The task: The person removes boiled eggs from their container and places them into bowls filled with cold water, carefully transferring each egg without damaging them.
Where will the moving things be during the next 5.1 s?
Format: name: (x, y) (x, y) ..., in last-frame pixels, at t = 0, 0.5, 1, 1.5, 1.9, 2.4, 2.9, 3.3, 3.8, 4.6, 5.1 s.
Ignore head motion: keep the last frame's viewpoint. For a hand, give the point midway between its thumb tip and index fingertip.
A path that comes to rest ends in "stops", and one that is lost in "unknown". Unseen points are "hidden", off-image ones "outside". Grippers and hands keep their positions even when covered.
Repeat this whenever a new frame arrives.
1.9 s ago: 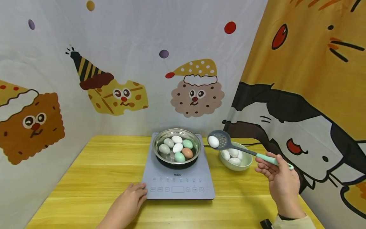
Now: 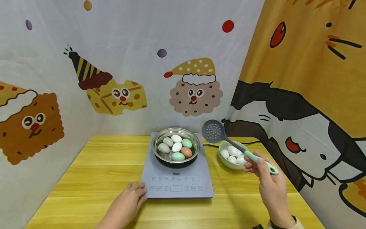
gray slotted spoon with mint handle: (237, 146) (201, 157) (198, 160) (201, 157) (202, 158) (202, 158) (210, 151) (227, 150) (258, 152) (265, 157) (267, 152)
mint green egg: (178, 156) (178, 156) (173, 158) (167, 154) (168, 152) (168, 150) (176, 140) (194, 139) (224, 139) (243, 150) (244, 151)
right hand: (258, 155) (217, 168) (215, 169) (223, 156) (225, 156) (225, 158) (232, 153) (250, 151) (281, 154) (278, 166) (284, 158)

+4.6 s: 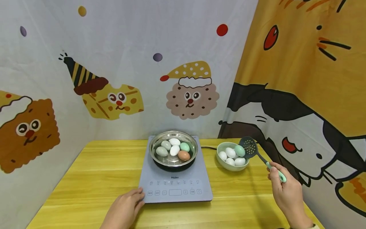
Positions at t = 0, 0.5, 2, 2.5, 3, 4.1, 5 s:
gray slotted spoon with mint handle: (261, 158) (264, 152) (188, 165) (188, 165) (193, 160) stops
right hand: (274, 166) (280, 158) (201, 178) (203, 178) (212, 163) (214, 162) (216, 161)

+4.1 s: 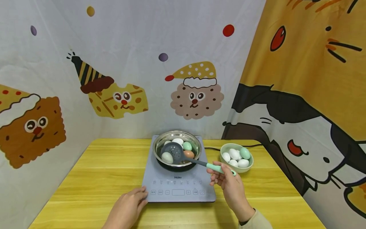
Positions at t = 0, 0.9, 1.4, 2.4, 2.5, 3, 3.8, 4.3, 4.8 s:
gray slotted spoon with mint handle: (197, 162) (198, 162) (205, 155) (266, 158) (264, 158) (259, 158) (202, 151) (190, 162) (194, 166)
gray-green egg: (167, 158) (167, 156) (172, 150) (240, 146) (239, 147) (232, 156) stops
white egg: (178, 149) (178, 149) (178, 149) (178, 149) (178, 149) (178, 149) (178, 149) (172, 160) (173, 159)
right hand: (218, 163) (220, 162) (230, 156) (287, 164) (286, 163) (280, 166) (214, 163) (203, 175) (209, 179)

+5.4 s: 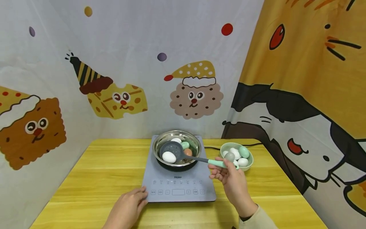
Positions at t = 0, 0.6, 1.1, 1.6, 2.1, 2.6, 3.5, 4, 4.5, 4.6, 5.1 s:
gray slotted spoon with mint handle: (198, 159) (208, 158) (219, 155) (229, 154) (264, 155) (273, 165) (269, 164) stops
white egg: (169, 157) (177, 155) (189, 150) (197, 149) (232, 143) (243, 153) (241, 159) stops
right hand: (221, 158) (231, 157) (243, 155) (255, 153) (290, 158) (297, 172) (288, 175) stops

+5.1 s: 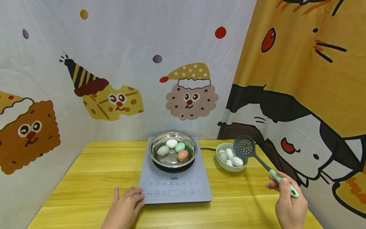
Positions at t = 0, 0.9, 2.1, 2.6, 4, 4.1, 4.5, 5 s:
gray slotted spoon with mint handle: (263, 163) (183, 152) (189, 165) (195, 163) (203, 162) (206, 161) (217, 158) (250, 154)
gray-green egg: (163, 150) (163, 150) (168, 161) (168, 160) (173, 157) (175, 156) (186, 151) (219, 143)
right hand: (282, 175) (194, 166) (205, 175) (215, 166) (226, 163) (229, 162) (243, 160) (275, 157)

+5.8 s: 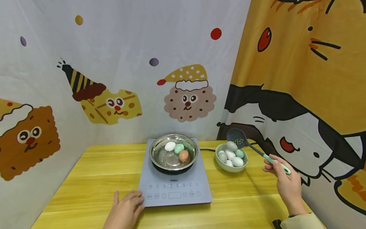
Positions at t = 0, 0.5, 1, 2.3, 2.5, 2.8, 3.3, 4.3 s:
gray slotted spoon with mint handle: (257, 151) (257, 149) (217, 148) (193, 172) (193, 172) (193, 167) (196, 166) (205, 159)
brown egg: (184, 156) (184, 156) (184, 156) (170, 164) (170, 165) (165, 162) (164, 156) (171, 148)
right hand: (274, 159) (271, 158) (235, 159) (206, 183) (206, 182) (209, 174) (217, 164) (226, 161)

